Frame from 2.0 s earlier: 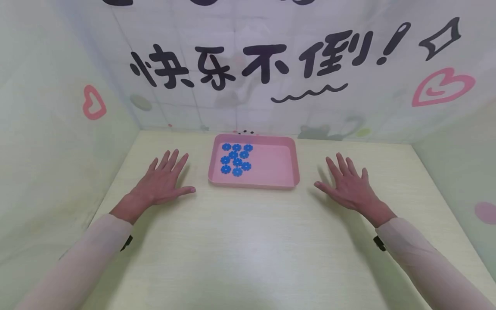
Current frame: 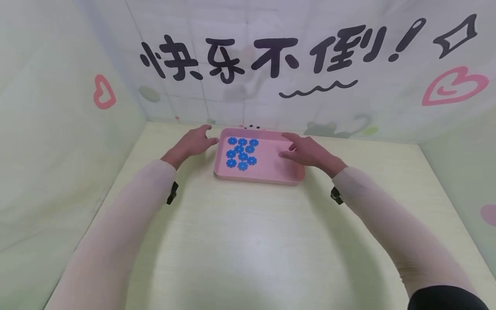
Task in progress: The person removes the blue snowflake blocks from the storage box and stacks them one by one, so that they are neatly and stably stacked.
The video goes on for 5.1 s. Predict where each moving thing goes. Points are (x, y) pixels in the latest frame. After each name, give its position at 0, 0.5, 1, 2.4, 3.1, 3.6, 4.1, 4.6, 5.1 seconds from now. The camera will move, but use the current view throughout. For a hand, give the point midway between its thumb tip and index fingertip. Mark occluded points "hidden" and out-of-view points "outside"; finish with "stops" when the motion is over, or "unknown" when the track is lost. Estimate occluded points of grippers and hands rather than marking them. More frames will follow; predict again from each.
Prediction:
blue snowflake block: (252, 161) (252, 161) (252, 161) (254, 160) (271, 150) (293, 143) (311, 148) (314, 156) (314, 158)
left hand: (214, 133) (220, 141) stops
right hand: (281, 145) (267, 149) (256, 154) (255, 162) (272, 150) (296, 142) (316, 147) (320, 154) (320, 155)

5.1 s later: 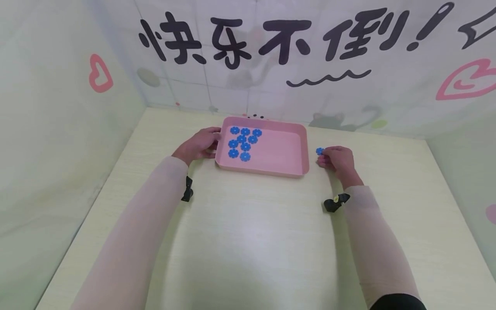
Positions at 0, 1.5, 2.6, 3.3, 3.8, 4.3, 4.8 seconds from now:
blue snowflake block: (245, 157) (245, 157) (245, 157) (245, 157) (248, 155) (262, 144) (286, 137)
right hand: (326, 149) (275, 129) (248, 150) (244, 157) (249, 154) (262, 142) (287, 134)

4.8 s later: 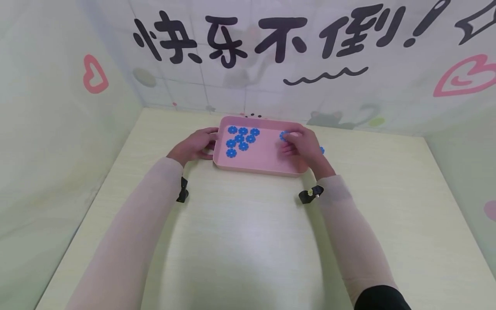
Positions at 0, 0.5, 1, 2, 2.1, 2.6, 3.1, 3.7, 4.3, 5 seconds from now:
blue snowflake block: (284, 136) (309, 134) (321, 143) (318, 149) stops
right hand: (285, 133) (312, 130) (326, 139) (323, 145) (323, 146) (324, 142) (308, 123) (274, 123) (260, 128) (257, 132)

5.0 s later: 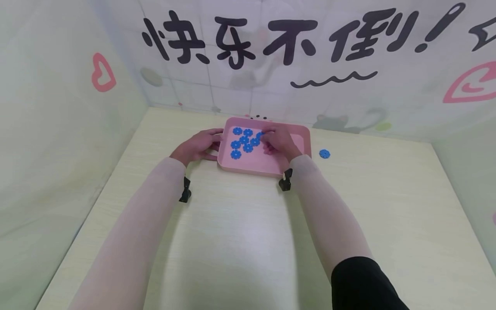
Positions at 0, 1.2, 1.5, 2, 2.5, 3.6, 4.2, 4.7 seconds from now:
blue snowflake block: (260, 135) (281, 134) (291, 134) (310, 135) (323, 143) (323, 151) stops
right hand: (262, 134) (281, 132) (291, 131) (312, 132) (327, 139) (328, 147) (328, 147) (330, 144)

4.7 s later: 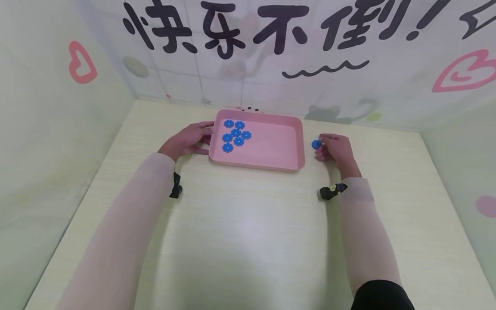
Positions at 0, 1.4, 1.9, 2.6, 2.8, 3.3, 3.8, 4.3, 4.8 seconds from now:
blue snowflake block: (246, 135) (246, 135) (246, 135) (246, 136) (247, 137) (251, 137) (262, 131) (285, 126) (308, 129)
right hand: (322, 136) (265, 120) (252, 128) (248, 134) (249, 138) (251, 136) (262, 130) (287, 123) (310, 125)

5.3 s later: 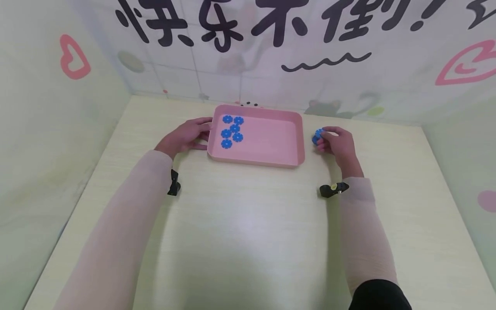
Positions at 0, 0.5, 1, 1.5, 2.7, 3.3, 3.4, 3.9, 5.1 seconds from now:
right hand: (324, 130) (323, 134) (322, 135) (322, 136) (303, 107) (276, 111) (273, 112) (253, 122) (240, 135)

